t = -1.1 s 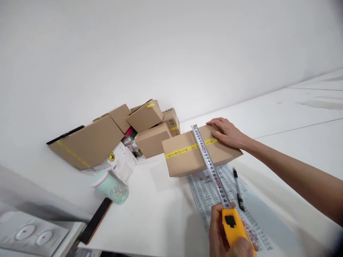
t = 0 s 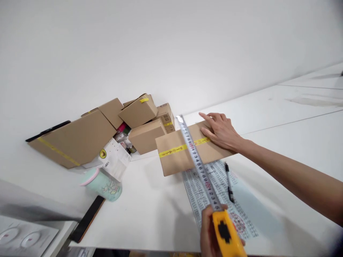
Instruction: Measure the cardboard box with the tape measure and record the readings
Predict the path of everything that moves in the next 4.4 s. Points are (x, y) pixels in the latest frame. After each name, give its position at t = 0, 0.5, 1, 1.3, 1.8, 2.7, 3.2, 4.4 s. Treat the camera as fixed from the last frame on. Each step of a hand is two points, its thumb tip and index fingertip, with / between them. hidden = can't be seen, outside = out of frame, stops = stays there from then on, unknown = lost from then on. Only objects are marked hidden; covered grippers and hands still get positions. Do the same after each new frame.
cardboard box with yellow tape: (194, 148) (193, 148) (186, 146) stops
yellow tape measure: (227, 234) (169, 191) (173, 193) (195, 203) (197, 182) (203, 174) stops
black and white pen: (229, 183) (229, 183) (229, 183) (229, 183) (238, 178) (258, 165) (258, 165) (255, 171)
left hand: (231, 238)/(211, 203) (171, 187)/(163, 178) (182, 191)/(171, 179) (203, 212)/(194, 187) (201, 187)/(199, 171) (207, 183)/(202, 165) (232, 208)/(231, 191) (236, 216)/(235, 194)
right hand: (203, 128)/(200, 114) (216, 135)/(214, 121) (228, 149)/(222, 140) (231, 171)/(223, 174) unknown

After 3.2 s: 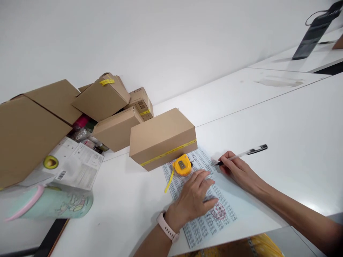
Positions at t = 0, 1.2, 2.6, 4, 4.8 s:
black and white pen: (244, 154) (240, 160) (239, 159) (241, 157) (241, 157)
left hand: (215, 198)/(214, 182) (219, 205)/(217, 182) stops
right hand: (220, 155)/(222, 168) (215, 166)/(225, 171) (216, 165)/(226, 170) (218, 164)/(229, 169) (220, 163)/(229, 169)

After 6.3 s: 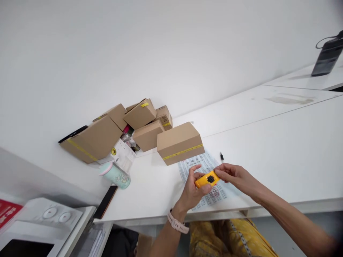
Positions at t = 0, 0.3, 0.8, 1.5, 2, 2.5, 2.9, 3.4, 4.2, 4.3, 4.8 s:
yellow tape measure: (207, 180) (170, 156) (151, 145) (160, 146) (157, 145) (156, 148) (157, 151) (156, 150) (190, 166) (193, 158) (198, 156)
left hand: (212, 186)/(203, 167) (171, 155)/(169, 149) (150, 139)/(149, 141) (158, 139)/(161, 141) (156, 140)/(158, 141) (155, 141)/(157, 144) (155, 144)/(158, 147) (155, 144)/(157, 146) (186, 158)/(196, 159) (187, 150)/(197, 154) (194, 144)/(198, 149)
right hand: (215, 168)/(215, 176) (216, 128)/(218, 134) (194, 124)/(197, 127) (206, 129)/(205, 129) (206, 129)/(206, 129) (205, 129)/(208, 130) (206, 129)/(207, 131) (206, 129)/(208, 132) (188, 118)/(189, 123) (188, 118)/(188, 121) (186, 128)/(184, 129)

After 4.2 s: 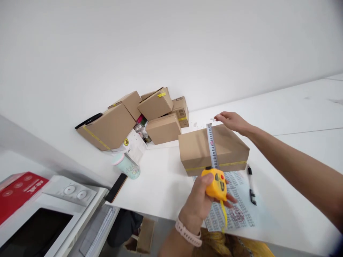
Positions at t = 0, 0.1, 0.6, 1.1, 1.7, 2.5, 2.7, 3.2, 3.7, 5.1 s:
cardboard box with yellow tape: (213, 151) (213, 151) (213, 151) (213, 151) (213, 147) (206, 140) (206, 140) (206, 140) (207, 146) (221, 144)
yellow tape measure: (215, 183) (218, 174) (225, 170) (207, 177) (177, 158) (213, 179) (214, 180) (212, 179) (208, 193) (198, 148)
left hand: (212, 175)/(223, 176) (213, 164)/(224, 168) (224, 157)/(225, 161) (210, 172)/(205, 165) (179, 154)/(176, 149) (219, 177)/(212, 167) (221, 179)/(215, 170) (216, 179)/(212, 168) (216, 201)/(206, 180) (205, 157)/(195, 140)
right hand: (214, 118)/(214, 123) (215, 118)/(212, 121) (209, 129)/(204, 129) (233, 116)/(226, 115) (228, 131)/(230, 126) (218, 122)/(206, 116) (217, 123)/(203, 119) (217, 124)/(203, 121) (213, 137)/(212, 125) (245, 176)/(253, 174)

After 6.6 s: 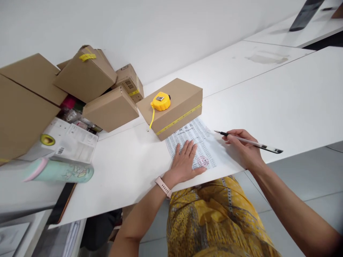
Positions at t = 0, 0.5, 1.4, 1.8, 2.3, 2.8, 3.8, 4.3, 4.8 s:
black and white pen: (249, 142) (233, 125) (230, 129) stops
left hand: (206, 169)/(197, 145) (201, 148)/(202, 143) (201, 141)/(203, 135) stops
right hand: (228, 135)/(228, 133) (211, 133)/(213, 138) (207, 136)/(213, 140) stops

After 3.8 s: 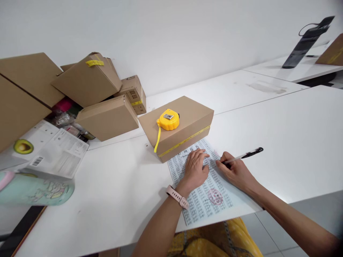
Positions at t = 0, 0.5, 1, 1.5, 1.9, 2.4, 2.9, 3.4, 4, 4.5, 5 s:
black and white pen: (241, 157) (242, 157) (242, 156) (242, 156) (241, 155) (239, 155) (239, 156) (239, 156) (258, 164) hidden hidden
left hand: (206, 165)/(211, 158) (206, 165)/(211, 158) (206, 165)/(211, 158) (206, 165)/(211, 158) (206, 165)/(211, 158) (206, 165)/(211, 158) (206, 165)/(211, 158) (205, 165)/(211, 158) (205, 165)/(211, 158) (201, 162)/(204, 155) (180, 121)/(162, 111)
right hand: (216, 162)/(224, 168) (216, 162)/(224, 167) (216, 162)/(224, 167) (217, 162)/(224, 167) (217, 161)/(224, 167) (217, 162)/(224, 167) (217, 162)/(224, 167) (218, 161)/(225, 166) (222, 155)/(225, 159) (232, 156)/(222, 149) (231, 152)/(225, 145)

